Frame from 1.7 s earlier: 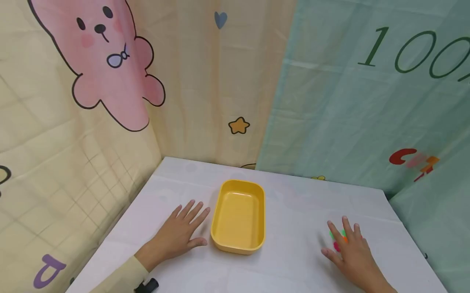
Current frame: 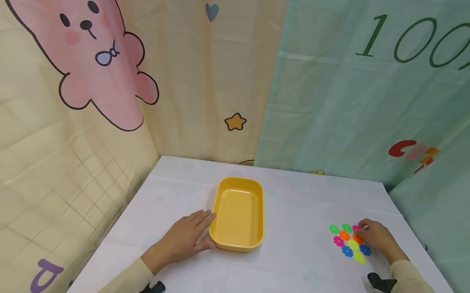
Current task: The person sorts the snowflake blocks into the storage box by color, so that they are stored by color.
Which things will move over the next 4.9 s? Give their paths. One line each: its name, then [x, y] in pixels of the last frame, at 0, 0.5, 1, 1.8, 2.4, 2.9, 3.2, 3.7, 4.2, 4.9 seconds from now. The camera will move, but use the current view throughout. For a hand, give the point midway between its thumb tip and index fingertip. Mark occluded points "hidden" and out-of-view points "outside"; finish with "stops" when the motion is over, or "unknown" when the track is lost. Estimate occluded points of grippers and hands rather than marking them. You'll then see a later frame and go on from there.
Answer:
pink snowflake block: [356, 228] [356, 229] [338, 206] [289, 180] [253, 178] [237, 185] [232, 190] [227, 195] stops
right hand: [357, 232] [359, 232] [341, 204] [291, 176] [254, 176] [237, 184] [233, 189] [229, 195] [230, 196] [243, 180]

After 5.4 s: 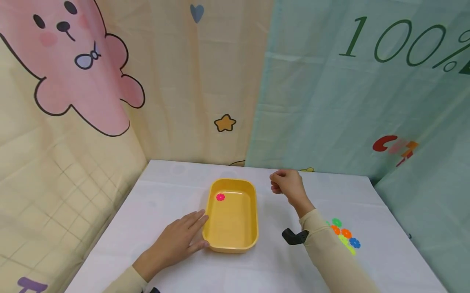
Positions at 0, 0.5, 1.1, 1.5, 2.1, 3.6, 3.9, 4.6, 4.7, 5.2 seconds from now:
pink snowflake block: [330, 237] [330, 237] [330, 237] [329, 234] [329, 232] [289, 193] [278, 188] [244, 180] [240, 181] [235, 187]
right hand: [269, 178] [314, 191] [331, 232] [328, 236] [329, 236] [291, 191] [280, 186] [244, 179] [240, 179] [235, 187]

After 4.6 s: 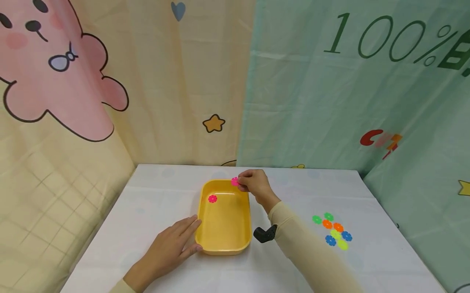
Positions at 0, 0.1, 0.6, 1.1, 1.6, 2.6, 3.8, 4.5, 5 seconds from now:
pink snowflake block: [236, 181] [232, 182] [227, 189] [220, 196] stops
right hand: [236, 180] [232, 180] [227, 188] [222, 196] [223, 199] [222, 196] [297, 194] [336, 209] [333, 214]

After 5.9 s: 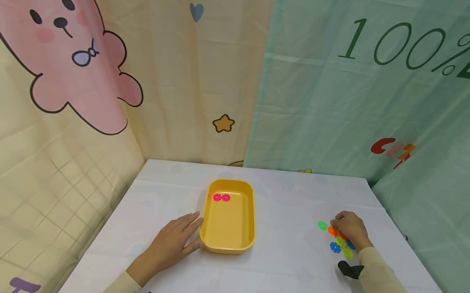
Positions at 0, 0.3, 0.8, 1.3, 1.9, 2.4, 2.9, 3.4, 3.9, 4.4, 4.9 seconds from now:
green snowflake block: [334, 224] hidden hidden hidden [309, 212] [287, 199] [270, 194] [251, 193] [233, 193] [223, 197] [219, 205]
left hand: [201, 233] [202, 234] [203, 235] [201, 235] [197, 237] stops
right hand: [335, 222] [334, 224] [333, 225] [330, 222] [308, 207] [285, 196] [268, 191] [249, 191] [231, 191] [223, 196] [218, 204]

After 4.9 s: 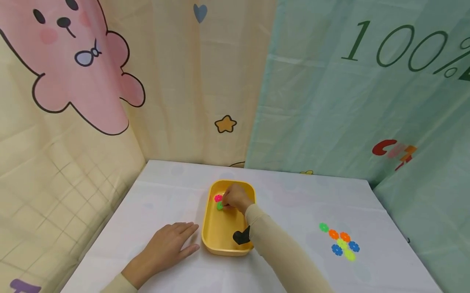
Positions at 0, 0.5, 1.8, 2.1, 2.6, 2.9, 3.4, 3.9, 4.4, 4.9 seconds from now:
right hand: [220, 206] [218, 208] [237, 191] [252, 192] [289, 204] [310, 209] [337, 212] [331, 216] [325, 220] [326, 224]

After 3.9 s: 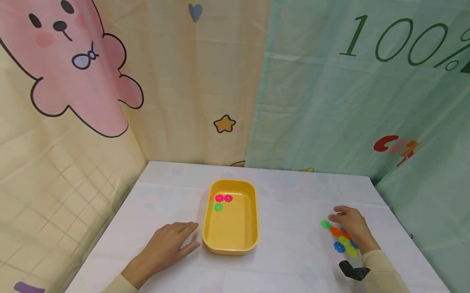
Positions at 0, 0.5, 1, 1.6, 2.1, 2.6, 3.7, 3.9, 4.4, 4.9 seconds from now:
green snowflake block: [326, 225] [326, 225] [325, 223] [324, 223] [322, 223] [311, 222] [278, 190] [272, 187] [254, 185] [239, 189]
right hand: [332, 214] [327, 218] [327, 222] [325, 223] [322, 225] [310, 219] [278, 186] [273, 184] [254, 182] [238, 186]

